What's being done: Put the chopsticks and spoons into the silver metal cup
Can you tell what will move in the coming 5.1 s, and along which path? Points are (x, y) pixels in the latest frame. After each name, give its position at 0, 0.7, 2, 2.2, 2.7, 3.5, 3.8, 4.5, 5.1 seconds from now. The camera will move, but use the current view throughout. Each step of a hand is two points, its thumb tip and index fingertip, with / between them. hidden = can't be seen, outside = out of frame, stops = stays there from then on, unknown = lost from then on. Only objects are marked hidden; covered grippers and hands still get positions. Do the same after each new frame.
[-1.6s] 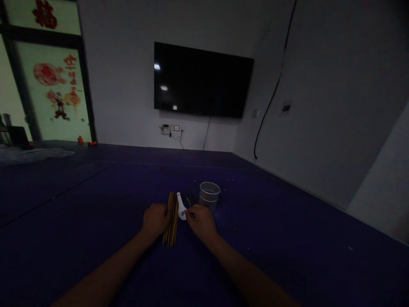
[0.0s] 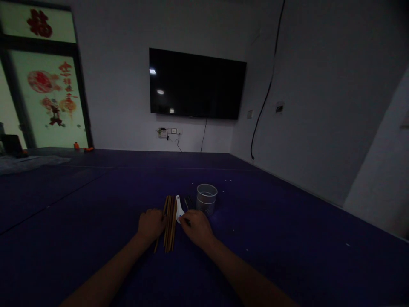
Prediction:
pair of wooden chopsticks: (162, 223) (168, 217) (175, 226) (174, 227) (169, 216) (165, 221) stops
left hand: (165, 216)/(161, 222) (170, 210)/(167, 218) (176, 219)/(171, 225) (177, 225)/(172, 229) (172, 215)/(167, 224) (168, 215)/(163, 225) stops

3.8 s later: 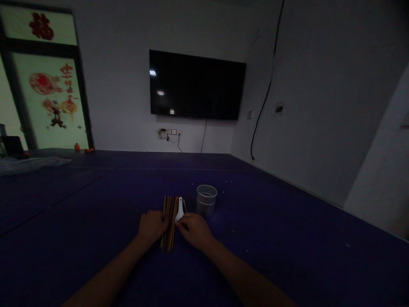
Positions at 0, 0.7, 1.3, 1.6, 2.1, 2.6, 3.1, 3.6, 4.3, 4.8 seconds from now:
pair of wooden chopsticks: (164, 222) (164, 221) (164, 221) (163, 222) (162, 222) (163, 220) (164, 221) (165, 220) (173, 206) (187, 212)
left hand: (167, 217)/(162, 225) (167, 217)/(162, 225) (167, 217)/(162, 224) (167, 219)/(161, 224) (165, 219)/(160, 224) (166, 218)/(162, 223) (167, 218)/(162, 224) (167, 218)/(162, 223) (171, 208)/(169, 213) (182, 218)/(180, 220)
right hand: (178, 224)/(177, 228) (177, 226)/(176, 229) (177, 227)/(175, 230) (177, 227)/(175, 230) (177, 227)/(176, 231) (177, 227)/(176, 231) (176, 228)/(175, 230) (177, 228)/(175, 231) (176, 221)/(174, 221) (185, 207)/(182, 221)

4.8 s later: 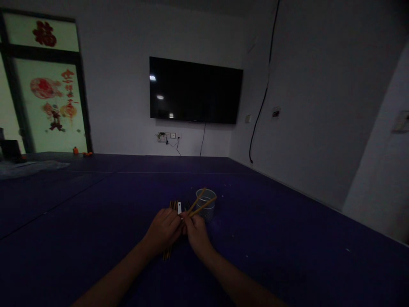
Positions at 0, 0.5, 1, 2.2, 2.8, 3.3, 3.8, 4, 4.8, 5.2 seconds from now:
pair of wooden chopsticks: (186, 217) (220, 198) (228, 196) (223, 199) (205, 211) (214, 201) (232, 197) (236, 197) (217, 191) (218, 191)
left hand: (181, 224)/(180, 225) (173, 218)/(171, 222) (172, 222)/(170, 225) stops
right hand: (184, 211)/(182, 226) (217, 195)/(208, 202) (227, 193)/(216, 199) (222, 194)/(214, 200) (196, 208)/(197, 216) (207, 201)/(202, 207) (228, 193)/(217, 195) (232, 192)/(221, 192) (212, 191)/(209, 195) (216, 189)/(217, 185)

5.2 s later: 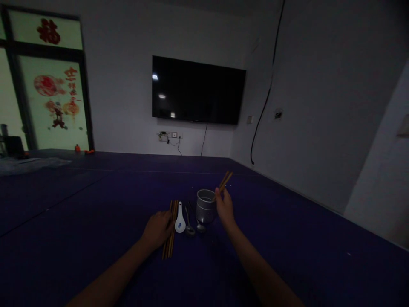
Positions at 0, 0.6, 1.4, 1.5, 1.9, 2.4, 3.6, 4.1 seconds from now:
left hand: (174, 223)/(171, 224) (171, 221)/(168, 226) (169, 222)/(166, 228) (168, 222)/(166, 228) (167, 222)/(166, 228) (167, 222)/(164, 228) stops
right hand: (217, 190)/(218, 185) (175, 230)/(173, 230) (175, 236)/(172, 232) stops

